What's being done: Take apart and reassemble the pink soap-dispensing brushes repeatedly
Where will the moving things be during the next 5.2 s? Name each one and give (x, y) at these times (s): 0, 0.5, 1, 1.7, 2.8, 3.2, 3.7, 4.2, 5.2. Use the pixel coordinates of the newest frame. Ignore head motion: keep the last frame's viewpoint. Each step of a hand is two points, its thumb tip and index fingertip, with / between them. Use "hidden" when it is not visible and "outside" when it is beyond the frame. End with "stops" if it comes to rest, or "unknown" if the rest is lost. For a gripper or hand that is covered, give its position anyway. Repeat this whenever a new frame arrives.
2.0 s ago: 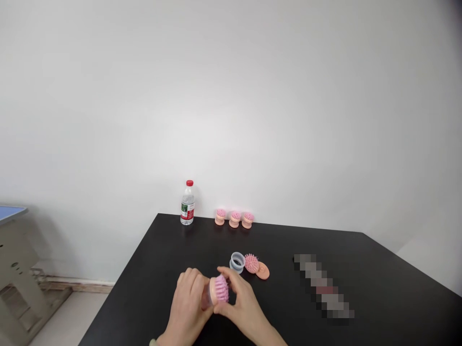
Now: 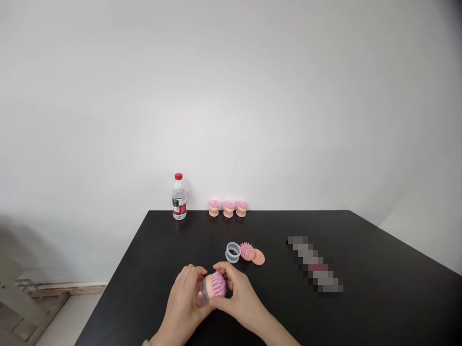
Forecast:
pink bristle brush head: (216, 284) (226, 273) (193, 254) (189, 262) (189, 262) (189, 262) (196, 255) stops
clear plastic brush reservoir: (203, 291) (201, 280) (189, 274) (172, 265) (170, 263) (175, 263) (183, 260) (181, 262) (179, 264)
peach round brush cap: hidden (199, 284) (191, 277) (182, 267) (214, 278) (207, 273) (204, 273) (204, 274) (203, 266)
left hand: (215, 297)/(209, 280) (207, 292)/(203, 272) unknown
right hand: (215, 305)/(212, 273) (224, 283)/(226, 255) (201, 265)/(197, 240) (205, 271)/(200, 241) (215, 286)/(219, 273) (207, 285)/(213, 279) (199, 280)/(198, 240) (204, 287)/(206, 249) (207, 221)/(204, 193)

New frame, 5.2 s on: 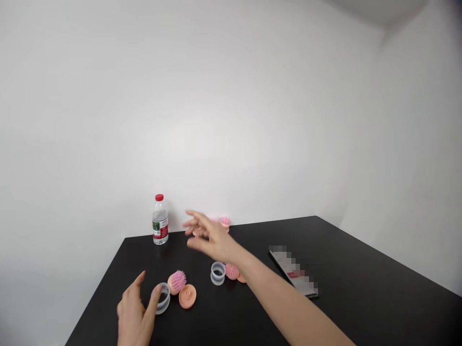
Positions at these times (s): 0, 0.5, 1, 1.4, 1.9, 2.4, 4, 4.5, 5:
pink bristle brush head: (224, 223) (224, 222) (217, 232) (191, 301) (198, 324) (202, 321) hidden outside outside
clear plastic brush reservoir: (224, 229) (223, 228) (212, 239) (180, 315) (182, 330) (186, 330) outside outside outside
peach round brush cap: (223, 231) (223, 230) (209, 242) (176, 322) (175, 334) (181, 335) hidden outside outside
right hand: (189, 242)/(186, 213) (220, 223)/(223, 219) (213, 236)/(215, 226) (189, 327)/(184, 285) outside/(183, 323) outside/(189, 309) unknown

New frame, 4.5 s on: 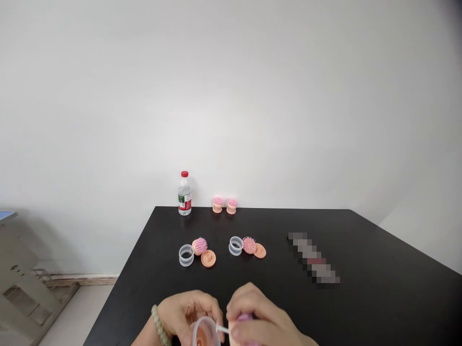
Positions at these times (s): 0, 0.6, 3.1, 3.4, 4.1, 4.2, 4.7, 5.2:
pink bristle brush head: (243, 329) (255, 301) (253, 221) stops
clear plastic brush reservoir: (206, 333) (204, 321) hidden hidden (222, 264) (219, 257) (239, 225) (246, 228)
peach round brush cap: (201, 339) (206, 334) hidden hidden (234, 266) (246, 271) (267, 227) (261, 230)
pink bristle brush head: (249, 245) (249, 245) (254, 255) (258, 253) stops
clear plastic brush reservoir: (236, 246) (236, 246) (244, 257) stops
left hand: outside/(215, 333) outside/(209, 307) unknown
right hand: outside/(229, 330) (249, 320)/(243, 285) (246, 266)/(242, 245) (251, 260)/(247, 239) (231, 275)/(225, 264) (249, 274)/(243, 277) (263, 221)/(264, 221) (260, 240)/(258, 219)

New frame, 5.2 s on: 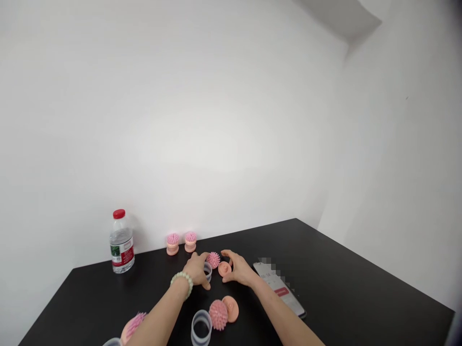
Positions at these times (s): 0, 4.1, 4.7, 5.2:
pink bristle brush head: (190, 237) (176, 278) stops
clear plastic brush reservoir: (190, 245) outside outside outside
peach round brush cap: (191, 249) outside outside outside
left hand: (211, 268)/(209, 257) outside outside outside
right hand: (224, 284)/(220, 254) (165, 302)/(163, 270) outside outside

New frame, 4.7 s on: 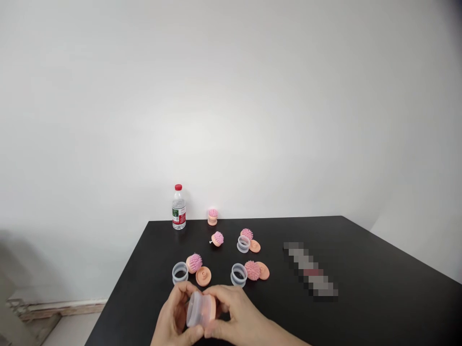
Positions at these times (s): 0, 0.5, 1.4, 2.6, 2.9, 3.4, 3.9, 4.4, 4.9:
clear plastic brush reservoir: (196, 309) (185, 283) hidden (206, 244) stops
peach round brush cap: (209, 311) (232, 282) (227, 237) (223, 246) stops
pink bristle brush head: (212, 213) (212, 213) (212, 213) (211, 212) (209, 210) (195, 268) (190, 275) (194, 278) (194, 277)
clear plastic brush reservoir: (212, 220) (212, 220) (212, 220) (210, 218) (208, 215) (185, 278) (179, 286) (182, 288) (183, 288)
peach round brush cap: (212, 223) (212, 223) (212, 223) (210, 221) (207, 218) (179, 285) (173, 292) (176, 295) (176, 294)
left hand: (201, 325)/(199, 299) (188, 272)/(188, 276) (212, 240)/(209, 232) (195, 248)/(196, 233) (182, 257)/(185, 241) (192, 278)/(185, 273) (192, 287)/(183, 280) (193, 288)/(186, 281) (192, 288)/(186, 275)
right hand: (198, 338)/(202, 318) (233, 291)/(225, 282) (221, 235)/(222, 233) (207, 214)/(210, 210) (206, 210)/(208, 205) (192, 286)/(189, 259) (195, 308)/(184, 260) (193, 301)/(185, 266) (194, 295)/(185, 272)

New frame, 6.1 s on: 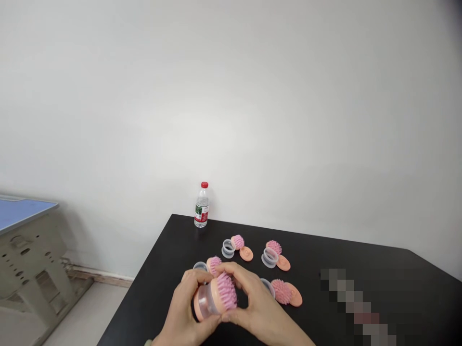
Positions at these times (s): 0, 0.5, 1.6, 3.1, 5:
pink bristle brush head: (224, 293) (228, 310) (223, 303) (206, 233) (198, 234)
clear plastic brush reservoir: (207, 301) (211, 322) (204, 305) (165, 256) (181, 246)
peach round brush cap: (199, 305) (198, 320) (196, 307) (168, 266) (212, 239)
left hand: (225, 316)/(216, 288) (208, 330)/(220, 313) (211, 339)/(218, 290) (171, 250)/(162, 246) (186, 250)/(183, 236)
right hand: (224, 321)/(213, 270) (226, 315)/(214, 304) (224, 331)/(212, 291) (200, 245)/(202, 229) (207, 233)/(209, 232)

